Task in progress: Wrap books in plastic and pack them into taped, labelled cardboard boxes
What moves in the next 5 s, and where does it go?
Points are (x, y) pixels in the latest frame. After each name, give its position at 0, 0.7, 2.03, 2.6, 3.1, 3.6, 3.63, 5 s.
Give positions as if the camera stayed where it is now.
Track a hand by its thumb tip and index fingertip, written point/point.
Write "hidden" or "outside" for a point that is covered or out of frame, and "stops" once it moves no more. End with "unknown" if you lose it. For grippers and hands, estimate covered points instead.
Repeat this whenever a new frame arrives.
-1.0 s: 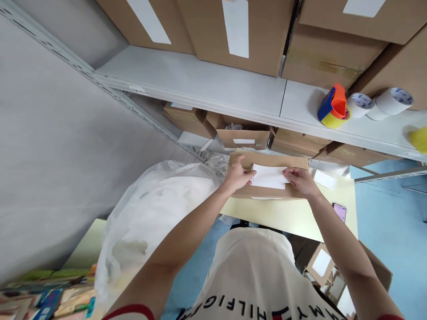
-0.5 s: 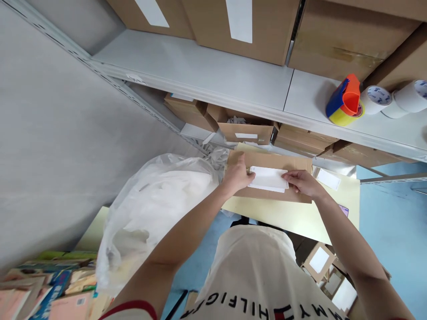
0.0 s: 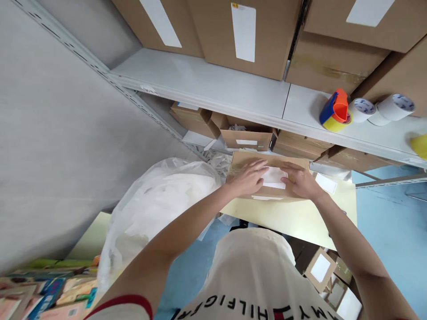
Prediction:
white shipping label: (274, 177) (269, 180) (268, 180) (329, 238) outside outside stops
long taped cardboard box: (269, 177) (269, 177) (267, 182) (271, 192) (333, 278) (349, 275) stops
left hand: (263, 179)/(269, 170) (252, 208)/(261, 180) (237, 177)/(238, 169) (297, 209)/(280, 188) outside/(413, 295) outside/(404, 282) (407, 319)/(399, 278) (301, 233)/(296, 223)
right hand: (280, 178)/(277, 170) (276, 192)/(279, 173) (302, 175)/(302, 179) (356, 253)/(351, 237) outside outside outside (334, 228)/(335, 220)

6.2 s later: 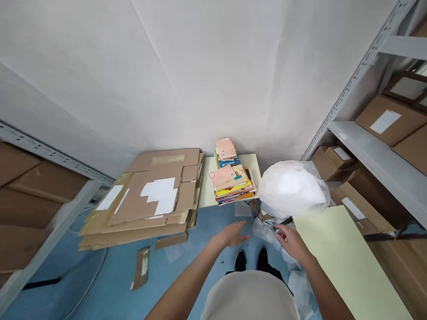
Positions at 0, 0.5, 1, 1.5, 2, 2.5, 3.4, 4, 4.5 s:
tan book with green title panel: (238, 175) (238, 175) (238, 175) (240, 177) (238, 177) (239, 177) (239, 173) (222, 164) (218, 171)
left hand: (249, 240)/(248, 225) (239, 212)/(235, 201) (218, 189)/(207, 180) (219, 189)/(215, 180) (220, 188)/(213, 181) (217, 188)/(215, 183) (225, 192)/(229, 183) (222, 174)/(228, 173) (212, 173)/(220, 174)
right hand: (277, 235)/(272, 228) (247, 219)/(243, 207) (242, 188)/(245, 181) (244, 188)/(245, 184) (242, 189)/(246, 186) (240, 188)/(245, 187) (249, 177)/(254, 178) (232, 183)/(238, 180) (228, 184)/(234, 182)

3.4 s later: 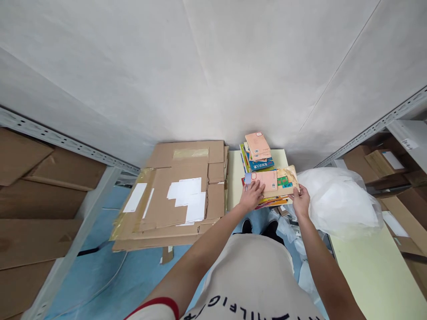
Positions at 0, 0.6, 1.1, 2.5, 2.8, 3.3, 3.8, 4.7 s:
tan book with green title panel: (284, 181) (272, 175) (268, 184) outside outside outside outside outside
pink notebook: (266, 180) hidden hidden (279, 179) stops
left hand: (261, 197)/(265, 187) (270, 185)/(270, 180) (259, 184)/(261, 181) outside outside outside outside outside
right hand: (294, 186)/(296, 185) (281, 196)/(284, 190) (277, 198)/(278, 191) outside outside outside outside outside

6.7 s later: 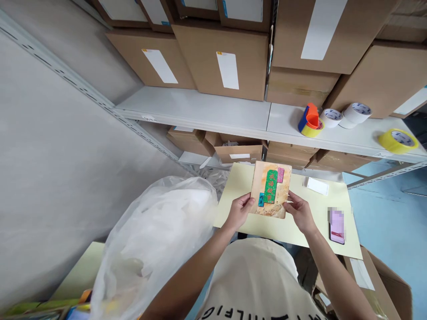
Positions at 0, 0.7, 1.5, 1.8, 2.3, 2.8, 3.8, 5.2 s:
tan book with green title panel: (270, 189) (245, 192) (240, 187) (241, 180) stops
orange and blue tape dispenser: (310, 121) (310, 121) (310, 121) (310, 121) (310, 121) (310, 121) (316, 174) (303, 202)
left hand: (255, 198)/(258, 195) (236, 208)/(235, 192) (231, 202)/(231, 193) (231, 196)/(231, 187) (233, 194)/(229, 185) (261, 165)/(262, 159) (317, 187)/(309, 177) (307, 219)/(297, 203)
right hand: (283, 202)/(280, 188) (251, 199)/(251, 196) (242, 203)/(247, 196) (245, 197)/(247, 189) (245, 198)/(251, 190) (295, 168)/(297, 165) (325, 190)/(326, 179) (310, 213)/(311, 207)

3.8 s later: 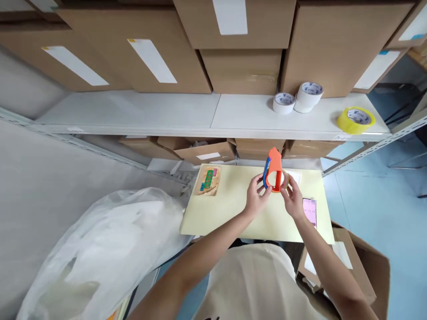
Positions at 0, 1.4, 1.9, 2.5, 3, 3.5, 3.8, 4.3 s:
orange and blue tape dispenser: (274, 171) (276, 198) stops
left hand: (271, 186)/(264, 176) (278, 216)/(270, 199) (268, 222)/(263, 210) (184, 241)/(186, 228) (91, 282)/(84, 269) (83, 287)/(62, 270) (62, 284)/(84, 271) outside/(8, 288)
right hand: (281, 188)/(286, 174) (282, 208)/(286, 201) (283, 210)/(289, 200) (213, 217)/(210, 207) (113, 253)/(104, 253) (111, 259)/(105, 270) (116, 272)/(110, 281) (22, 272)/(22, 272)

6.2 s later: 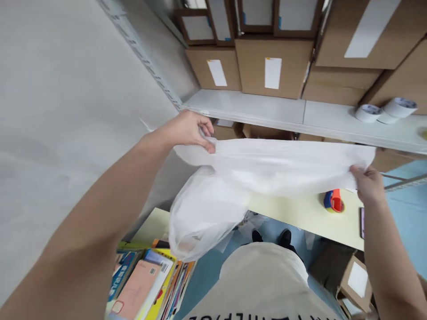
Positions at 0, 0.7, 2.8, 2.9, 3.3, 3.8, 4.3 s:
tan book with green title panel: (271, 169) (271, 169) (270, 169) (269, 171) (284, 169) (301, 204) (302, 206)
white foam wrapping sheet: (270, 167) (251, 181) (223, 196) stops
left hand: (217, 144)/(208, 133) (290, 196)/(291, 184) (264, 172)/(262, 171) (264, 174)/(264, 172) (275, 175)/(277, 171) (291, 207)/(292, 198) (292, 209)/(292, 197)
right hand: (350, 166)/(354, 167) (322, 210)/(322, 209) (273, 174)/(274, 174) (273, 174)/(274, 174) (291, 175)/(293, 172) (311, 211)/(311, 208) (312, 217)/(315, 211)

